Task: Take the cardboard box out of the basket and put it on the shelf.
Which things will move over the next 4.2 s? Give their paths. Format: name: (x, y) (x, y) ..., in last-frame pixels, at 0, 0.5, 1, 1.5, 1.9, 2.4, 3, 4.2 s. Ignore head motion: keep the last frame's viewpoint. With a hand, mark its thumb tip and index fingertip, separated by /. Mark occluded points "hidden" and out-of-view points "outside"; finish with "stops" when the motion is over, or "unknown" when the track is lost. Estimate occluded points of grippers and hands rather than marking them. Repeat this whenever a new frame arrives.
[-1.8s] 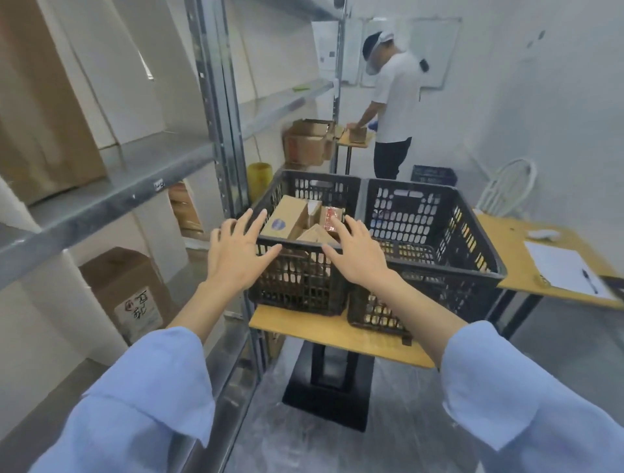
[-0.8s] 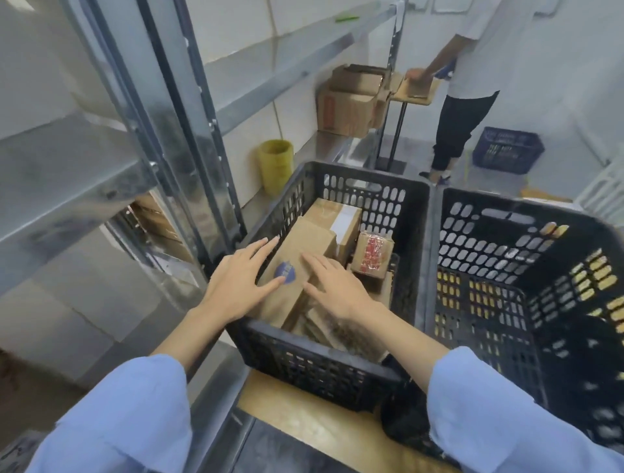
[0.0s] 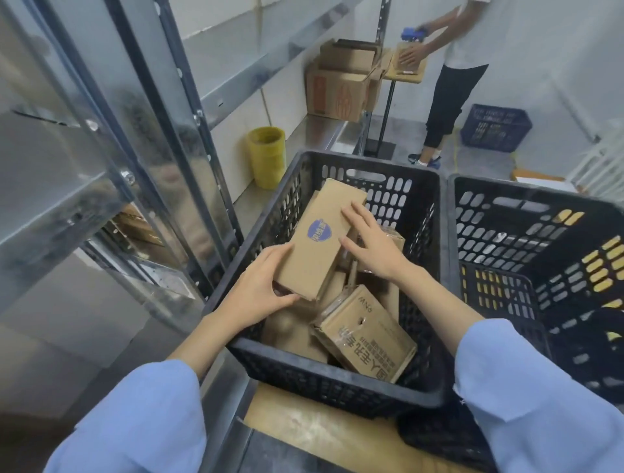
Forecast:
long cardboard box with blue logo: (320, 239) (331, 237) (326, 217) (320, 237) (269, 413) hidden hidden hidden
left hand: (301, 297)/(292, 241) (314, 293)/(304, 236) (314, 283)/(299, 224) (332, 308)/(292, 248) outside/(144, 390) unknown
right hand: (341, 237)/(344, 207) (329, 289)/(350, 231) (326, 289)/(353, 212) (338, 294)/(348, 214) outside/(300, 310) unknown

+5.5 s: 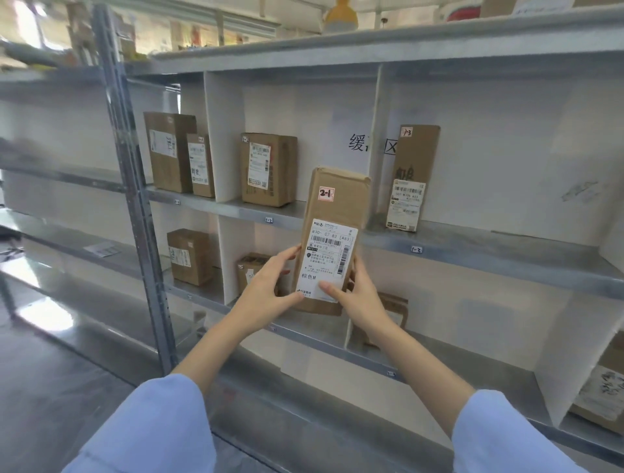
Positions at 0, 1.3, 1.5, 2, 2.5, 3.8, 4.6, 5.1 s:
long cardboard box with blue logo: (331, 242) (218, 246) (184, 242) (173, 241) (204, 248) (178, 238) hidden hidden
left hand: (304, 291)/(299, 245) (207, 287)/(200, 260) (168, 279)/(166, 254) (151, 269)/(155, 254) (171, 273)/(174, 259) (183, 272)/(205, 260) (408, 404)/(460, 383) outside
right hand: (320, 285)/(341, 248) (219, 284)/(231, 256) (186, 278)/(203, 254) (178, 276)/(198, 256) (208, 278)/(227, 268) (208, 287)/(231, 273) outside outside

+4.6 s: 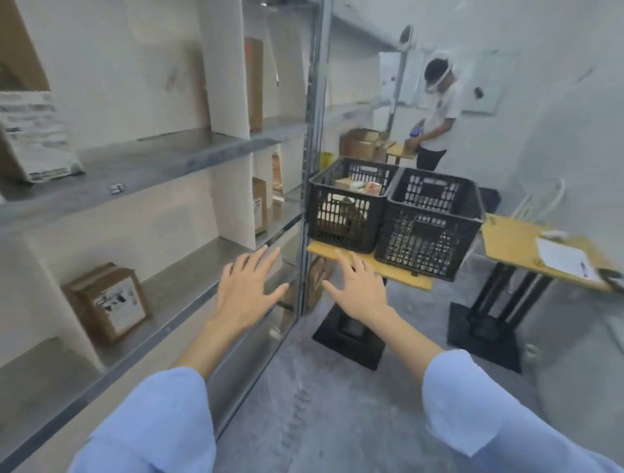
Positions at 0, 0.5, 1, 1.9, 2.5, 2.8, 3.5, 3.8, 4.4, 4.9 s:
narrow cardboard box with red-printed tape: (372, 188) (372, 188) (372, 188) (372, 188) (371, 185) (371, 181) (373, 157) (369, 147) (341, 146) (339, 156)
left hand: (286, 282)/(277, 247) (356, 218)/(350, 195) (353, 174)/(350, 158) (365, 174)/(362, 165) (372, 187)/(372, 180) (371, 183)/(371, 178) (370, 169)/(366, 159) (369, 158)/(358, 145) (342, 163)/(329, 150) (341, 173)/(336, 160)
right hand: (323, 278)/(337, 247) (376, 228)/(387, 208) (372, 177)/(381, 164) (372, 180)/(380, 170) (370, 189)/(376, 185) (370, 184)/(375, 180) (373, 168)/(376, 158) (367, 161)/(371, 149) (343, 167)/(341, 153) (340, 174)/(340, 160)

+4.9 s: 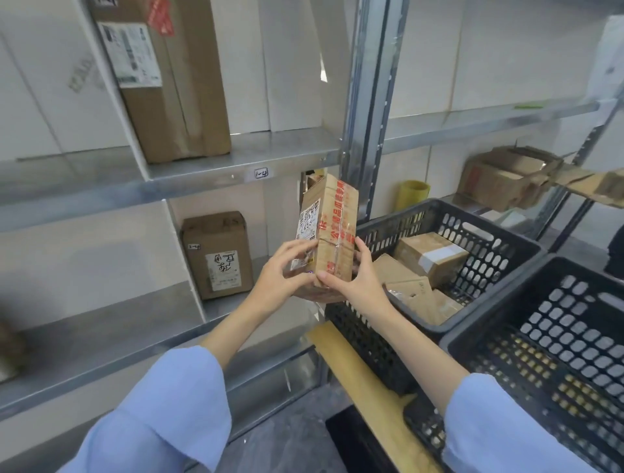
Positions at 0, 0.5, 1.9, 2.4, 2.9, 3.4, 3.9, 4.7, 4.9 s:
narrow cardboard box with red-printed tape: (325, 237) (204, 291) outside outside hidden outside hidden hidden hidden
left hand: (315, 274)/(320, 243) (210, 369)/(189, 297) unknown
right hand: (316, 274)/(351, 235) (198, 370)/(254, 284) outside outside unknown

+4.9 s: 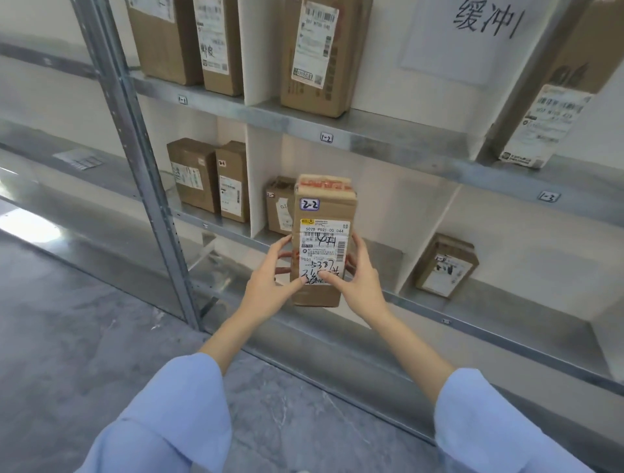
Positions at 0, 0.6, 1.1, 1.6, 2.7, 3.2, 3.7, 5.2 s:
narrow cardboard box with red-printed tape: (322, 241) (369, 220) stops
left hand: (311, 276)/(293, 234) (317, 243)/(312, 220) (318, 243)/(312, 224) (325, 254)/(322, 231) outside outside outside outside
right hand: (319, 274)/(347, 230) (362, 247)/(389, 222) (357, 241)/(380, 223) (363, 256)/(385, 238) outside outside outside outside

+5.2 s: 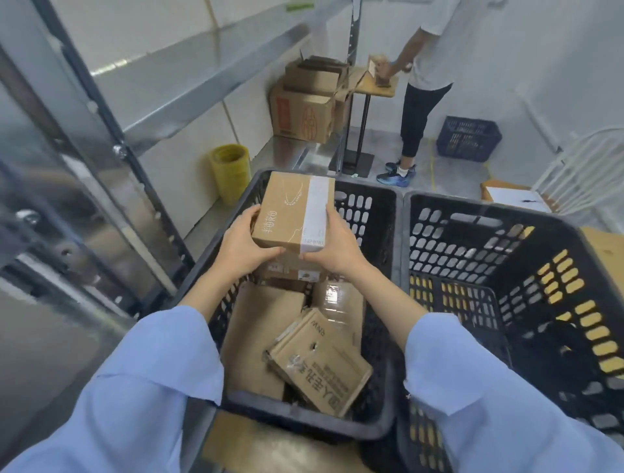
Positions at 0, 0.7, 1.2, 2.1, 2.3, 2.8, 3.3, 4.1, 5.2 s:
wide cardboard box with white tape stripe: (294, 222) (239, 363) hidden hidden hidden hidden hidden hidden hidden
left hand: (285, 249)/(261, 205) (238, 441)/(133, 395) unknown
right hand: (292, 256)/(317, 206) (287, 403)/(291, 289) unknown

